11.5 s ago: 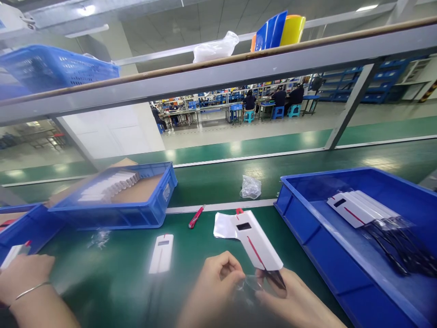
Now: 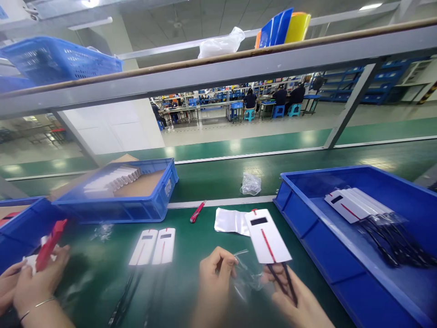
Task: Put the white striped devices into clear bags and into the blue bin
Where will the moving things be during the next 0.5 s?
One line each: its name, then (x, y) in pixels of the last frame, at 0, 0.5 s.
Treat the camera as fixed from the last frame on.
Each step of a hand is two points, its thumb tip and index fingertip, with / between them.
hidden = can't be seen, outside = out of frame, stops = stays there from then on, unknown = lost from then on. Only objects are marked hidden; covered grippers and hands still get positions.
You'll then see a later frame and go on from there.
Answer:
white device with red stripe and black cord: (266, 237) (277, 226)
right hand: (269, 284)/(263, 264) (272, 270)/(269, 262)

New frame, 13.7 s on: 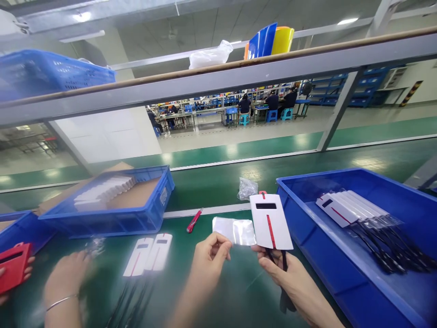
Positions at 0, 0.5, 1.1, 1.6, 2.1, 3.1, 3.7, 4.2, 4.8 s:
white device with red stripe and black cord: (270, 221) (257, 229) (257, 232) (254, 231) (256, 233) (253, 234) (258, 233) (257, 233) (271, 236)
clear plastic bag: (242, 264) (235, 273) (236, 275) (236, 273) (239, 279) (246, 288) (254, 282) (247, 266) (249, 273)
left hand: (230, 240)/(229, 251) (226, 252)/(227, 262) (226, 256)/(226, 265) (230, 259)/(231, 269) (230, 259)/(230, 272) (241, 268)/(244, 280) (245, 275)/(250, 284) (256, 285)/(257, 280) (231, 264)/(226, 254)
right hand: (258, 253)/(253, 250) (247, 257)/(254, 275) (248, 259)/(264, 280) (246, 261)/(259, 283) (248, 266)/(255, 282) (246, 270)/(250, 279) (252, 274)/(254, 274) (254, 265)/(258, 274) (262, 275)/(264, 276)

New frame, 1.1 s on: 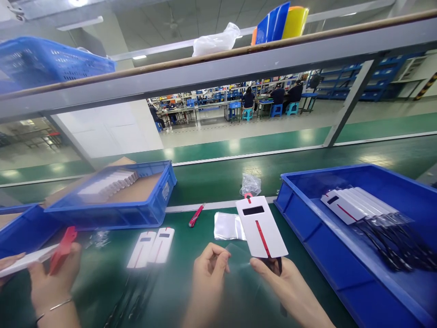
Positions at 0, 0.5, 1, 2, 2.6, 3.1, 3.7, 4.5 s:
white device with red stripe and black cord: (262, 228) (258, 227) (260, 229) (257, 230) (262, 229) (261, 229) (275, 232) (258, 245)
clear plastic bag: (239, 271) (239, 268) (242, 274) (249, 283) (257, 278) (251, 261) (252, 268) (261, 290)
left hand: (229, 251)/(229, 260) (233, 255)/(234, 264) (233, 254)/(233, 267) (244, 263)/(247, 275) (248, 270)/(253, 279) (260, 280)/(260, 276) (234, 259)/(228, 249) (260, 286)/(251, 281)
right hand: (252, 255)/(267, 276) (249, 257)/(262, 279) (252, 262)/(258, 277) (249, 265)/(253, 274) (255, 269)/(257, 270) (257, 261)/(261, 269) (266, 271)/(267, 271) (258, 282)/(258, 290)

